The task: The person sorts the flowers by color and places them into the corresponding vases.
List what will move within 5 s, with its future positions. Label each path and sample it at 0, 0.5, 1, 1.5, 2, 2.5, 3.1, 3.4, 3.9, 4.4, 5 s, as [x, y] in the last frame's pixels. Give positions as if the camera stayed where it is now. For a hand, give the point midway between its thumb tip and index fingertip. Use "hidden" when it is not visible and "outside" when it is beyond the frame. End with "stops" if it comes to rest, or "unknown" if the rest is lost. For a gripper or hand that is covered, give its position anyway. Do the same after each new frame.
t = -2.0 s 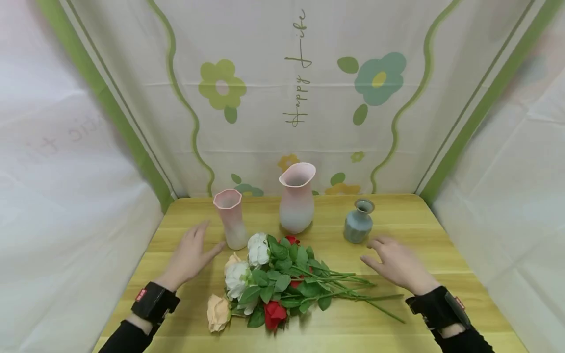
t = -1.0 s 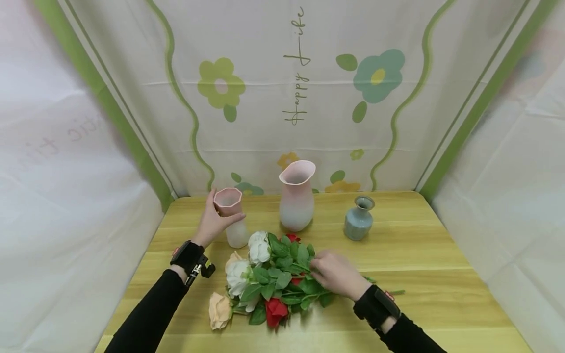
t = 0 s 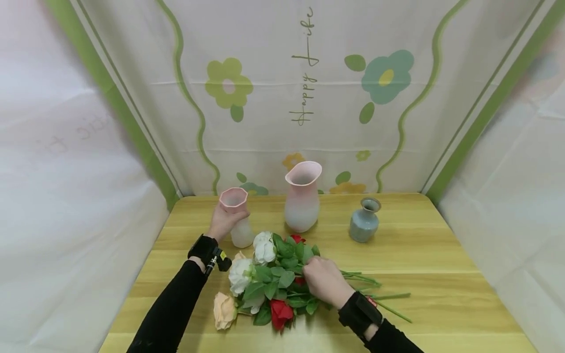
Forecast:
white rose: [241, 274] [253, 240] [268, 217] [332, 175] [382, 159] [411, 158] [439, 186] [431, 182] [386, 177] [318, 153] [261, 162]
right hand: [310, 279] [323, 258] [340, 233] [342, 221] [343, 216] [345, 205] [343, 190] [336, 183] [304, 181] [262, 184] [237, 193]

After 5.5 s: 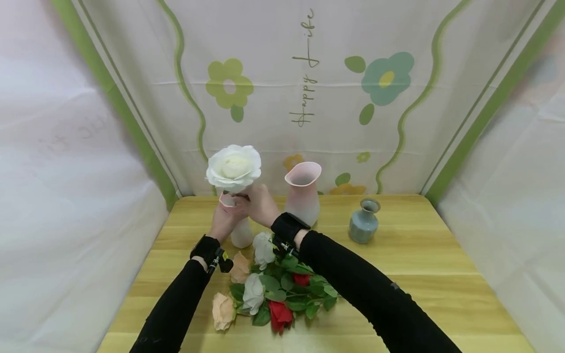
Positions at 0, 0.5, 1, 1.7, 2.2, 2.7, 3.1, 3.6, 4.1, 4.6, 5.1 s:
white rose: [234, 169] [217, 162] [217, 167] [174, 153] stops
right hand: [230, 198] [229, 201] [237, 198] [280, 217] [296, 233] [310, 254] [328, 270] [331, 281] [331, 283] [333, 281] [335, 277]

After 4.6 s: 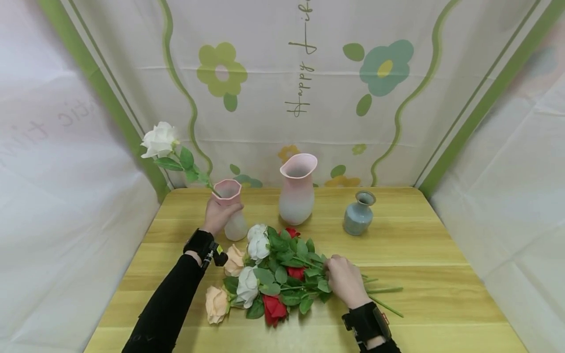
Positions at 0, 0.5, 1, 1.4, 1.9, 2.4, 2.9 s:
white rose: [259, 246] [258, 246] [261, 235] [264, 229] [269, 216] [287, 194] [326, 174]
right hand: [328, 275] [330, 271] [332, 266] [334, 264] [333, 257] [334, 250] [332, 247]

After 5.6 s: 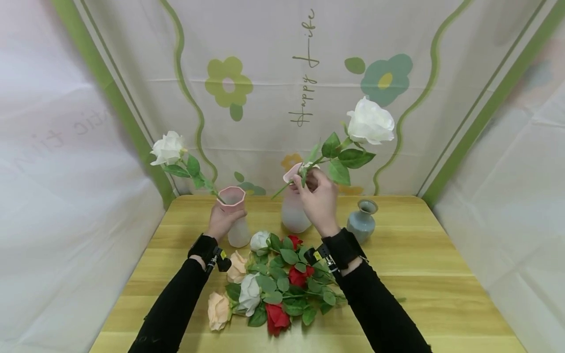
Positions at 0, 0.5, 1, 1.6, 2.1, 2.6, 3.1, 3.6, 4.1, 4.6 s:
white rose: [370, 123] [325, 116] [279, 110] [232, 114] [195, 127] [186, 131] [200, 131] [225, 167] stops

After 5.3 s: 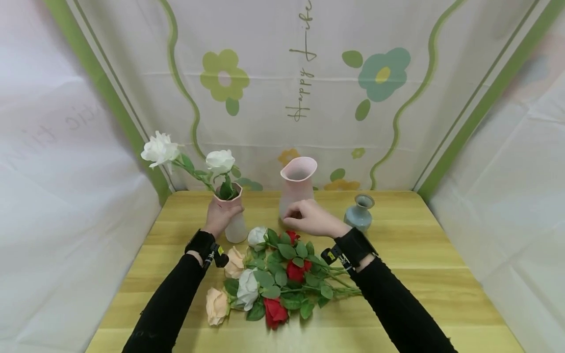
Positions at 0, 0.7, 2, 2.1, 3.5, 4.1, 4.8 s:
white rose: [257, 237] [257, 237] [258, 237] [257, 236] [258, 230] [256, 218] [248, 213]
right hand: [284, 224] [310, 251] [317, 263] [316, 260] [320, 264] [314, 256] [311, 245]

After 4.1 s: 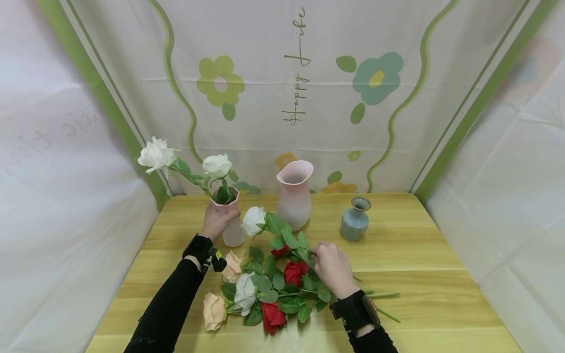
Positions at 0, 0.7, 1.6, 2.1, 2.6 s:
white rose: [253, 222] [245, 216] [275, 180] [302, 159] [311, 135]
right hand: [311, 258] [308, 248] [305, 238] [308, 226] [305, 213]

